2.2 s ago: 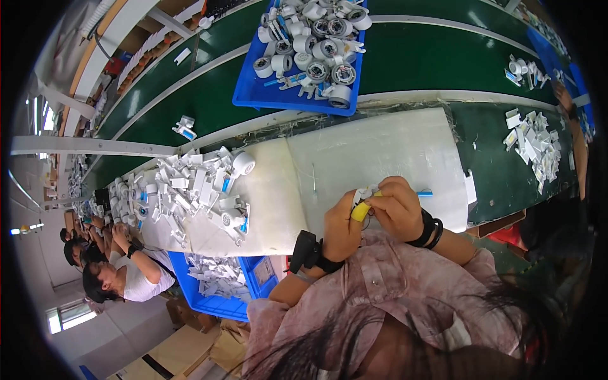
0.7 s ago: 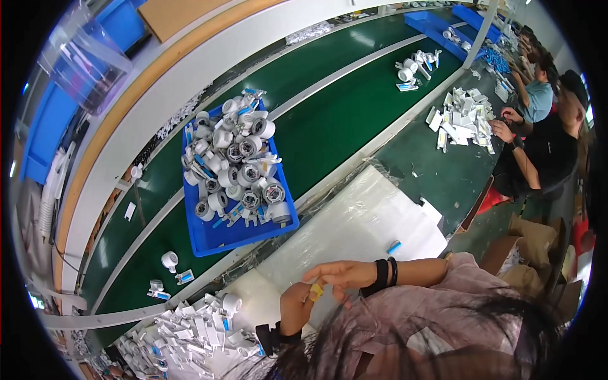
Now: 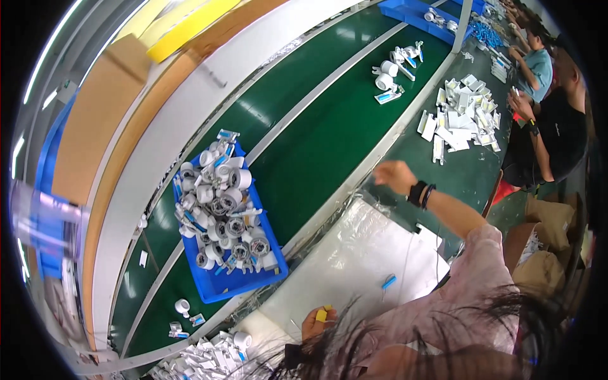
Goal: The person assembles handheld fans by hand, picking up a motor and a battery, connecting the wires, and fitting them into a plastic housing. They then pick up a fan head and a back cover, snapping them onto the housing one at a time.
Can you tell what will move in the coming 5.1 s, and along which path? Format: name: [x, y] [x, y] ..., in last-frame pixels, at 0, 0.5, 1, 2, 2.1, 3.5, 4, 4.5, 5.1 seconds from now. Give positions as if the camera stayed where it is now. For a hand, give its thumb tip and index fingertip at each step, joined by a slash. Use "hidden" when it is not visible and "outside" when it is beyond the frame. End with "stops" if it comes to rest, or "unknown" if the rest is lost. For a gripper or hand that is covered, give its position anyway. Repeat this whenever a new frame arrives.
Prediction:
white fan assembly with blue battery: [386, 87] [383, 91] [376, 128] [354, 350] [352, 351] [330, 364] [330, 369] stops
left hand: [322, 312]/[327, 307] [327, 297]/[331, 292] [333, 297]/[332, 289] [372, 332]/[356, 312] [370, 332]/[354, 312] [350, 334]/[343, 320] [352, 335]/[347, 324] [349, 337]/[346, 326] [347, 333]/[345, 322]
right hand: [379, 174]/[376, 173] [401, 101]/[399, 98] [378, 129]/[382, 130] [373, 320]/[360, 320] [372, 322]/[359, 321] [358, 327]/[355, 325] stops

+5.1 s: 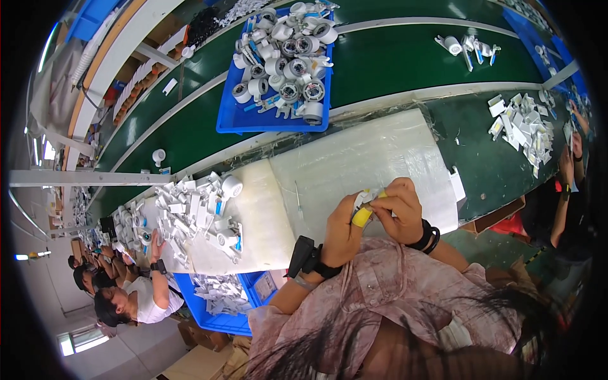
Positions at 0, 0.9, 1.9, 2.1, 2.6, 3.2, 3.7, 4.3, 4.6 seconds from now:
white fan assembly with blue battery: [366, 200] [370, 190] [354, 208] [342, 198] [315, 188] [287, 200] [249, 258] [255, 250] [254, 241]
white plastic back cover: hidden hidden hidden hidden hidden hidden hidden [230, 220] [295, 198]
left hand: [362, 208]/[366, 197] [343, 200]/[352, 189] [348, 191]/[364, 184] [342, 184]/[349, 178] [310, 182]/[312, 172] [285, 194]/[286, 188] [240, 255]/[243, 248] [246, 249]/[253, 241] [245, 240]/[251, 233]
right hand: [373, 209]/[375, 203] [396, 199]/[393, 152] [331, 181]/[356, 177] [324, 173]/[338, 170] [344, 200]/[336, 183] [313, 221]/[306, 192] [242, 210]/[235, 209] [240, 216]/[236, 213] [298, 187]/[284, 189]

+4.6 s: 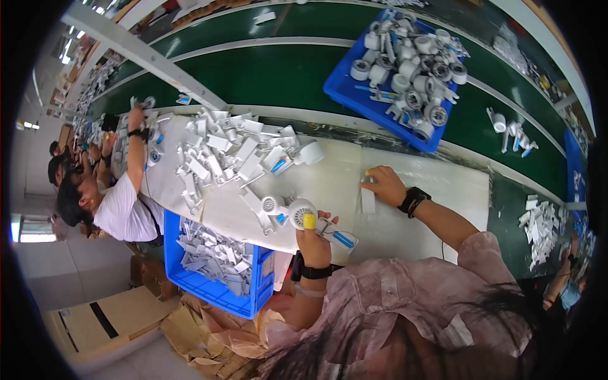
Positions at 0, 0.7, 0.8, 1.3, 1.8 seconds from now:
white fan assembly with blue battery: [316, 222] [338, 210] [340, 208] [352, 202] [353, 200]
white plastic back cover: [368, 197] [389, 197] [393, 195] [379, 215] [376, 217]
left hand: [308, 218]/[314, 212] [333, 205]/[334, 198] [335, 203]/[337, 196] [348, 197]/[349, 190] [352, 196]/[350, 188]
right hand: [373, 187]/[363, 183] [390, 211]/[398, 190] [392, 212]/[398, 191] [380, 236]/[380, 209] [376, 234]/[383, 206]

